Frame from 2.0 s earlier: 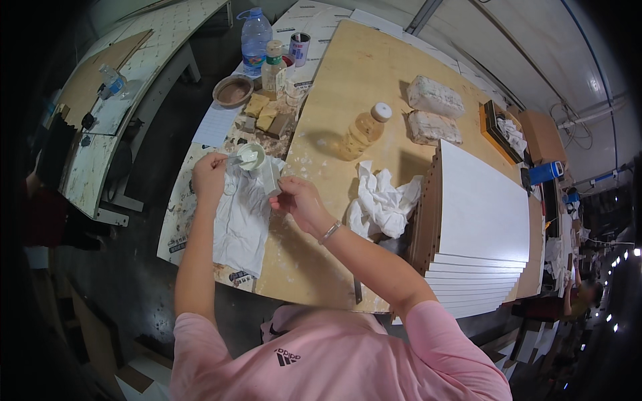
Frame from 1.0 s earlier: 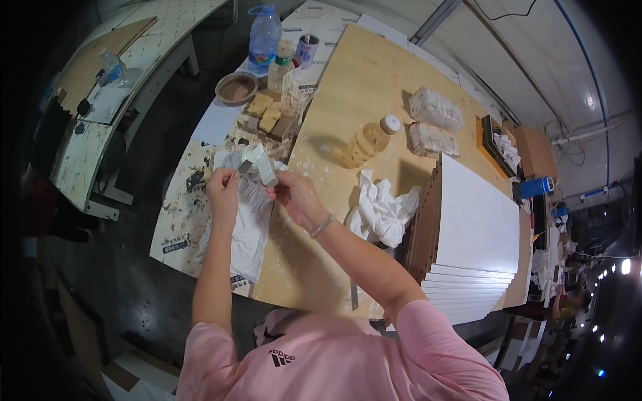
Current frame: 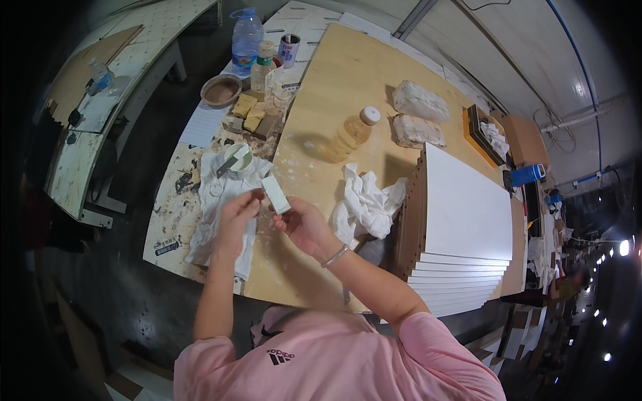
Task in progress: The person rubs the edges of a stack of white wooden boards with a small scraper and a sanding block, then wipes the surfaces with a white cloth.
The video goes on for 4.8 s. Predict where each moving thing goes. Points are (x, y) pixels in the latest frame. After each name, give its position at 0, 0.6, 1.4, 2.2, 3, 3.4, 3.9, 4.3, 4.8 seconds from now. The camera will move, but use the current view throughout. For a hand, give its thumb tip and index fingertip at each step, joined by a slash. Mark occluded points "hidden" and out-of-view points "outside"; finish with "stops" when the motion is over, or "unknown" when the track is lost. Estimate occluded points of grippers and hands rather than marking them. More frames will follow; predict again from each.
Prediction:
gray sanding block: (275, 193) (280, 228) (372, 313) (406, 281) (431, 302) (431, 286) (443, 262) (387, 254) (412, 255)
crumpled white cloth: (367, 206) (359, 205) (456, 201) (474, 226) (486, 214) (489, 217) (490, 223) stops
left hand: (253, 201)/(255, 192) (274, 236)/(277, 222) (366, 324)/(367, 311) (407, 288)/(400, 279) (432, 307)/(427, 300) (432, 293)/(424, 288) (440, 266)/(441, 263) (391, 255)/(385, 253) (414, 256)/(411, 253)
right hand: (287, 200)/(277, 202) (358, 212)/(358, 199) (467, 204)/(465, 193) (474, 227)/(477, 219) (484, 210)/(483, 206) (486, 213)/(485, 210) (486, 219)/(487, 216) stops

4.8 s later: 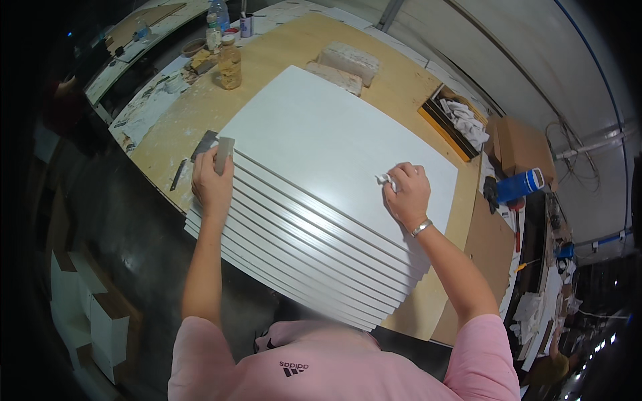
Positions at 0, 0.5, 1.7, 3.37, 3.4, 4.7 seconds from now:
gray sanding block: (224, 154) (399, 255) (360, 259) (361, 260) (366, 261) (259, 210)
crumpled white cloth: (386, 180) (374, 176) (375, 176) (375, 173) (374, 172) (381, 175)
left hand: (228, 159)/(220, 150) (394, 263)/(397, 251) (351, 261)/(351, 250) (373, 276)/(373, 265) (383, 282)/(384, 271) (261, 216)/(252, 205)
right hand: (390, 183)/(391, 177) (378, 179)/(380, 172) (378, 181)/(382, 175) (378, 177)/(382, 172) (377, 177)/(381, 171) (385, 181)/(385, 173)

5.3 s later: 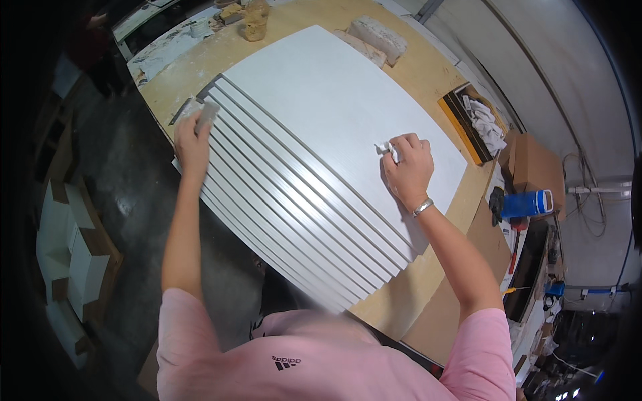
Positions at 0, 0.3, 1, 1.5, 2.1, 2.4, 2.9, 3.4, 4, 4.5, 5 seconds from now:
gray sanding block: (206, 117) (362, 270) (361, 253) (288, 220) (184, 113) (190, 131) (353, 288) (373, 304) (196, 150) (221, 180) (356, 292)
crumpled white cloth: (387, 150) (383, 146) (379, 139) (381, 144) (386, 150) (386, 148) (382, 145) (378, 138) (389, 148) (393, 150) (385, 141)
left hand: (209, 125)/(203, 116) (351, 273)/(354, 261) (362, 267)/(365, 254) (285, 225)/(281, 211) (182, 121)/(176, 114) (191, 139)/(185, 131) (340, 289)/(347, 278) (355, 300)/(359, 292) (198, 157)/(191, 147) (223, 189)/(216, 178) (344, 300)/(348, 291)

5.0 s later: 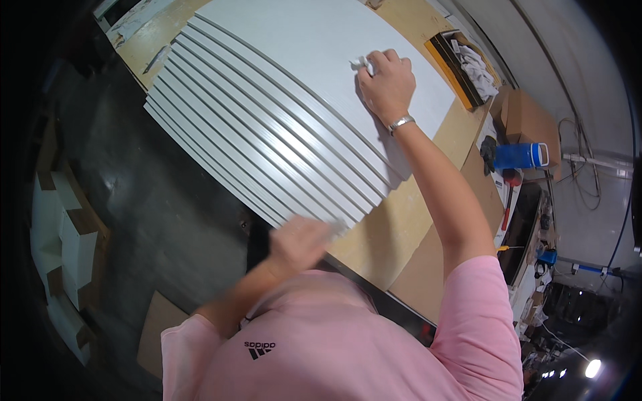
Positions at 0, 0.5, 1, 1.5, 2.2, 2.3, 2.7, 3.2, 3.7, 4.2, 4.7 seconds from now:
gray sanding block: (333, 229) (258, 201) (138, 95) (216, 166) (140, 98) (146, 98) (218, 180) (154, 116) (174, 132) (288, 237) (254, 205)
left hand: (321, 238)/(324, 226) (257, 207)/(252, 196) (140, 100)/(135, 92) (220, 176)/(216, 165) (142, 105)/(137, 96) (146, 106)/(141, 96) (219, 189)/(215, 177) (156, 125)/(151, 116) (177, 141)/(173, 132) (289, 244)/(286, 235) (259, 217)/(253, 208)

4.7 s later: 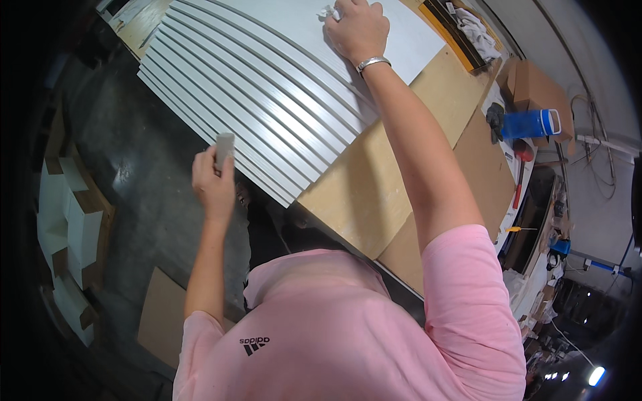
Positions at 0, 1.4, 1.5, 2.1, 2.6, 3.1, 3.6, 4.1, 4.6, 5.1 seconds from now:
gray sanding block: (225, 149) (295, 181) (254, 130) (309, 136) (284, 113) (139, 18) (139, 9) stops
crumpled white cloth: (329, 14) (330, 15) (328, 15) (330, 19) (340, 31) (361, 41) outside (244, 7) (349, 107) (322, 186)
left hand: (234, 167)/(229, 157) (294, 187)/(290, 173) (261, 143)/(256, 133) (307, 148)/(303, 133) (269, 108)/(274, 88) (138, 22)/(134, 18) outside (245, 16)/outside (330, 107)/(357, 97) (310, 173)/(330, 175)
right hand: (329, 17)/(339, 16) (329, 18)/(340, 16) (328, 18)/(339, 16) (331, 24)/(338, 20) (345, 34)/(347, 25) (364, 44)/(364, 32) outside (375, 51)/(388, 36) (367, 51)/(379, 31) (363, 49)/(375, 30)

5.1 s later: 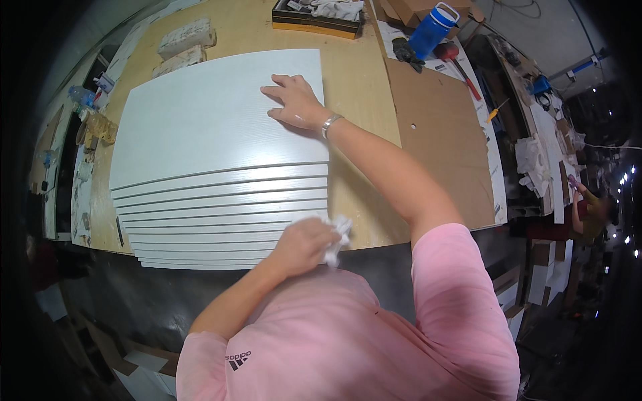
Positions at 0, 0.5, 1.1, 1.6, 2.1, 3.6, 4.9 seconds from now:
crumpled white cloth: (334, 236) (191, 199) (323, 196) (304, 212) (303, 193) (118, 186) (111, 177)
left hand: (319, 234)/(332, 225) (187, 210)/(189, 196) (313, 220)/(326, 209) (297, 233)/(304, 220) (293, 224)/(298, 203) (97, 190)/(100, 181) (112, 189)/(104, 183)
right hand: (270, 114)/(263, 90) (272, 112)/(266, 89) (270, 112)/(264, 90) (271, 110)/(265, 88) (271, 111)/(265, 89) (285, 114)/(276, 91) (284, 109)/(277, 88)

